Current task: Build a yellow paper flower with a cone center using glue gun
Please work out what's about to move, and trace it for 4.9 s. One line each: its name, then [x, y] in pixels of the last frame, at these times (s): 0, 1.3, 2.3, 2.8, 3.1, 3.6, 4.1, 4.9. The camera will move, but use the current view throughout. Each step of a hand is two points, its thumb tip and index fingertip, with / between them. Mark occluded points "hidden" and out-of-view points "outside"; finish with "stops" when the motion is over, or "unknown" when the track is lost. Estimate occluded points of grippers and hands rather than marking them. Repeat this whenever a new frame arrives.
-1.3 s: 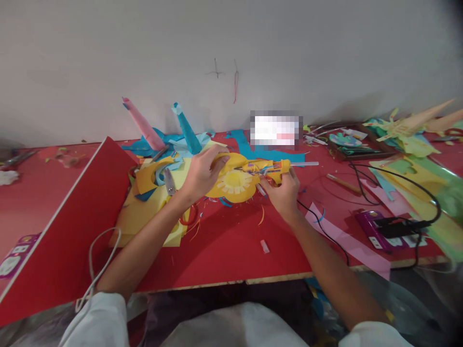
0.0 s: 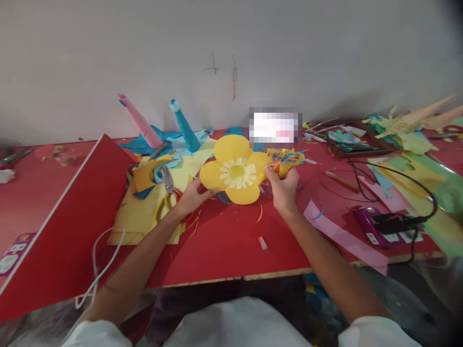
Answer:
yellow hot glue gun: [284, 160] [278, 160] [274, 165] [274, 167] [275, 166] [274, 167] [274, 166] [277, 164]
left hand: [218, 191]/[216, 180] [221, 156]/[220, 158] [227, 159]/[220, 168] [229, 162]/[224, 168] [229, 161]/[225, 168] [227, 161]/[223, 167] stops
right hand: [266, 167]/[275, 169] [268, 168]/[276, 170] [262, 172]/[271, 174] [265, 176]/[272, 173] [267, 176]/[274, 174] [270, 177]/[273, 176] [270, 175]/[272, 174] [265, 173]/[274, 176]

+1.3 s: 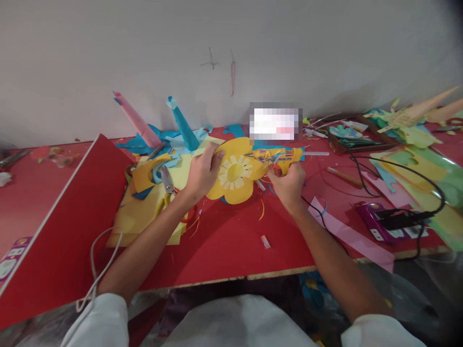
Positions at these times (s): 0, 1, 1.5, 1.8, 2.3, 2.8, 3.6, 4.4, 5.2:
left hand: [221, 154]/[220, 156] [227, 157]/[220, 166] [229, 159]/[225, 166] [229, 159]/[225, 166] [227, 158]/[224, 165] [228, 158]/[223, 165] [226, 156]/[220, 164] [228, 158]/[225, 165] [230, 159]/[221, 158]
right hand: [269, 166]/[278, 167] [264, 169]/[273, 171] [267, 174]/[274, 170] [269, 174]/[275, 171] [271, 175]/[275, 173] [272, 173]/[274, 171] [266, 170]/[276, 173] [262, 170]/[272, 167] [259, 170]/[267, 171]

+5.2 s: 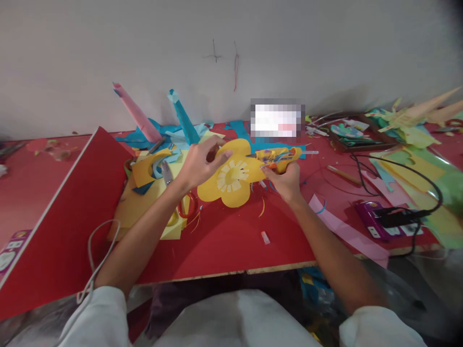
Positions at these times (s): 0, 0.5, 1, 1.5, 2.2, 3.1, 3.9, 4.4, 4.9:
left hand: [232, 154]/[223, 154] [223, 148]/[216, 153] [226, 151]/[219, 154] [224, 150]/[221, 155] [224, 151]/[222, 155] [227, 152]/[224, 156] [226, 152]/[223, 156] [228, 153]/[225, 157] [224, 151]/[222, 155]
right hand: [260, 167]/[268, 167] [267, 162]/[274, 166] [264, 165]/[272, 168] [262, 166]/[277, 175] [264, 168]/[272, 173] [263, 171]/[271, 175] [267, 169]/[276, 175] [265, 170]/[271, 173] [267, 168]/[276, 174]

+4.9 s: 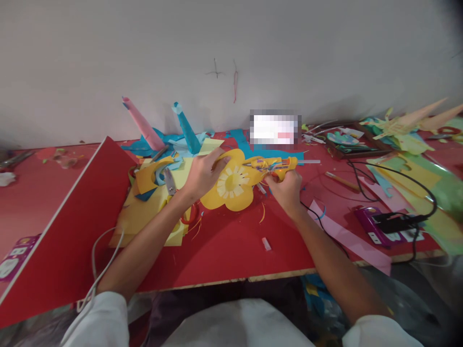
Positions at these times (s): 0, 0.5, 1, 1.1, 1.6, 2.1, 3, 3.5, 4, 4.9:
yellow paper flower with cone center: [231, 181] [229, 176] [229, 175] [228, 175] [228, 175] [229, 174] [231, 177] [236, 171] [222, 168] [228, 170]
yellow hot glue gun: [276, 167] [276, 165] [276, 165] [276, 165] [284, 164] [275, 168] [278, 165] [287, 162] [281, 156] [274, 161]
left hand: [226, 159]/[224, 162] [221, 153]/[215, 161] [221, 153]/[215, 161] [221, 153]/[215, 161] [220, 152]/[214, 160] [221, 153]/[215, 161] [216, 150]/[217, 155] [216, 192]/[216, 185] [197, 156]/[198, 151] [214, 176]/[212, 176]
right hand: [267, 175]/[276, 181] [270, 176]/[278, 180] [273, 176]/[280, 179] [273, 175]/[280, 179] [273, 171]/[282, 179] [267, 174]/[274, 177] [261, 174]/[265, 177] [268, 168]/[269, 169] [260, 168]/[270, 174] [259, 168]/[264, 171]

